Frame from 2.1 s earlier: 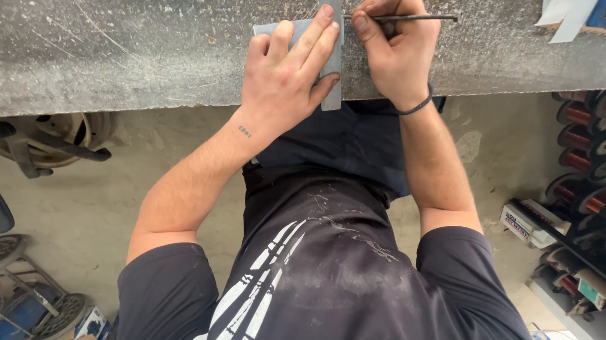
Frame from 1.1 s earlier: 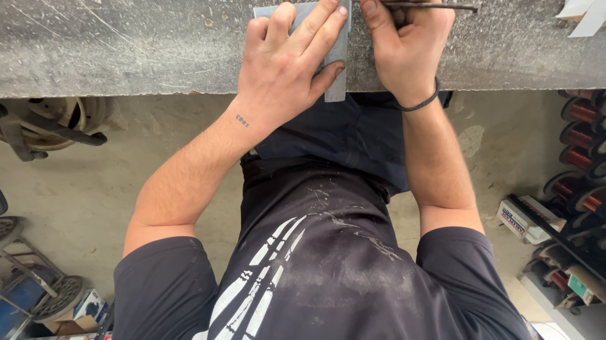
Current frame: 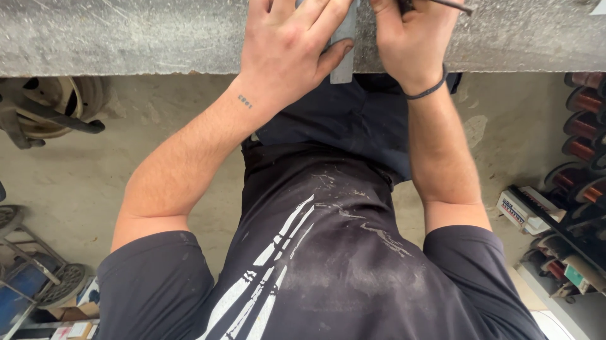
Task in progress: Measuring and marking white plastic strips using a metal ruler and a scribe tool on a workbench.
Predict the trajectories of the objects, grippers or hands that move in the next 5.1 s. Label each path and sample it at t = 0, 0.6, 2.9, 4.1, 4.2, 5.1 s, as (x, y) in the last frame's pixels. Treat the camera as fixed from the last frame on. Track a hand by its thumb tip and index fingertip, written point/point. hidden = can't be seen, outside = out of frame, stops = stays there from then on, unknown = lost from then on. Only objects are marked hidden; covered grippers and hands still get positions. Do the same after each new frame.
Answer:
white plastic strip: hidden hidden hidden (278, 75) (293, 88) (368, 112)
right hand: outside outside/(390, 9) (366, 1)/(381, 20) outside unknown

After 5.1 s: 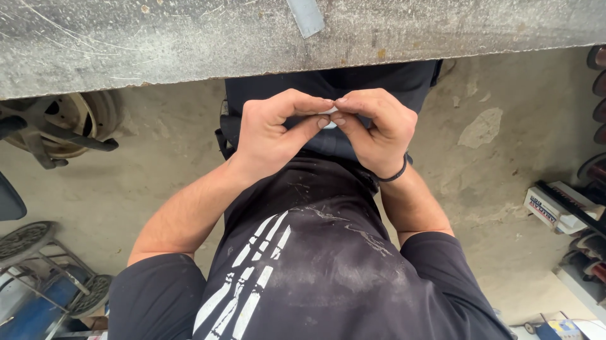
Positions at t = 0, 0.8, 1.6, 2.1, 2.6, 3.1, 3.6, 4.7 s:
white plastic strip: (329, 116) (328, 116) (338, 125) (355, 123) (354, 109) (368, 129) (360, 136) outside
left hand: (324, 118)/(328, 103) (324, 119)/(323, 109) (331, 124)/(323, 120) (337, 121)/(336, 117) (342, 105)/(337, 103) (363, 126)/(355, 125) (356, 133)/(354, 133) (264, 83)/(244, 26)
right hand: (332, 111)/(341, 102) (329, 109)/(341, 109) (331, 130)/(348, 122) (359, 102)/(368, 105) (360, 100)/(368, 105) (378, 122)/(390, 126) (362, 138)/(378, 133) outside

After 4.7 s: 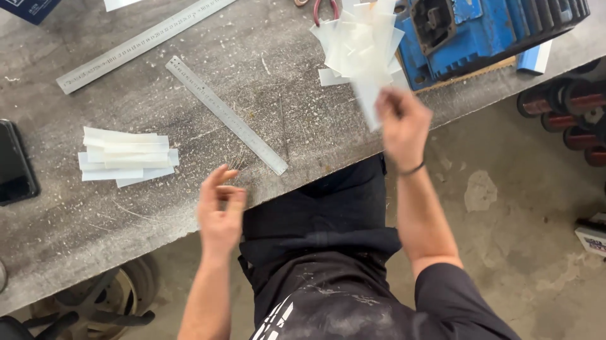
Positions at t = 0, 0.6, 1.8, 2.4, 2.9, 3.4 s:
short metal ruler: (227, 115) (227, 115) (236, 148) (237, 144) (240, 143) (245, 150)
white plastic strip: hidden hidden (238, 190) (232, 173) (242, 163) (239, 167)
left hand: (243, 191)/(227, 169) (144, 191)/(125, 180) (238, 211)/(245, 196) (229, 178)/(220, 171) (273, 174)/(251, 148) (273, 178)/(250, 151)
right hand: (378, 101)/(379, 99) (347, 140)/(346, 133) (291, 198)/(290, 193) (290, 195)/(292, 189) (286, 201)/(286, 193) (289, 120)/(274, 123)

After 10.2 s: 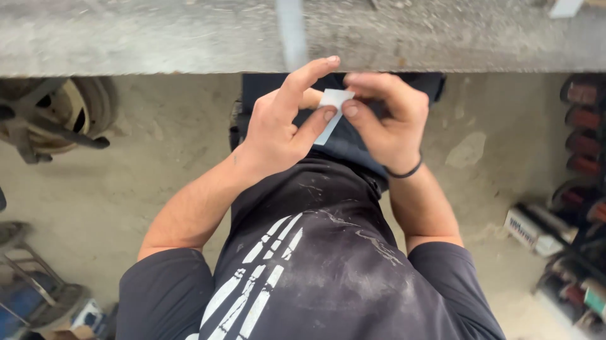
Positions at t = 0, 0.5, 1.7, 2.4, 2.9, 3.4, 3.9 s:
white plastic strip: (330, 113) (348, 129) (348, 140) (364, 139) (369, 141) (351, 140) (569, 40)
left hand: (330, 109)/(323, 60) (351, 117)/(355, 98) (349, 132)/(343, 127) (373, 152)/(372, 120) (383, 146)/(377, 128) (357, 110)/(348, 112) (303, 80)/(309, 66)
right hand: (348, 98)/(357, 75) (356, 119)/(368, 109) (355, 130)/(365, 131) (365, 122)/(377, 125) (373, 124)/(373, 130) (366, 138)/(359, 124) outside/(605, 40)

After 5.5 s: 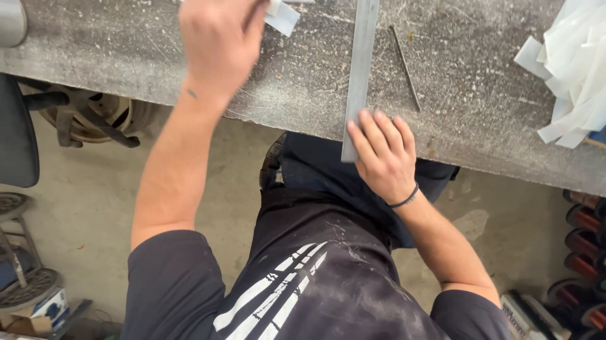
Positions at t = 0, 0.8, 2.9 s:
short metal ruler: (363, 52) (363, 76) (354, 94)
thin metal scribe: (405, 68) (405, 68) (435, 93)
right hand: (356, 146)/(352, 121) (344, 151)/(346, 124) (442, 93)/(439, 97)

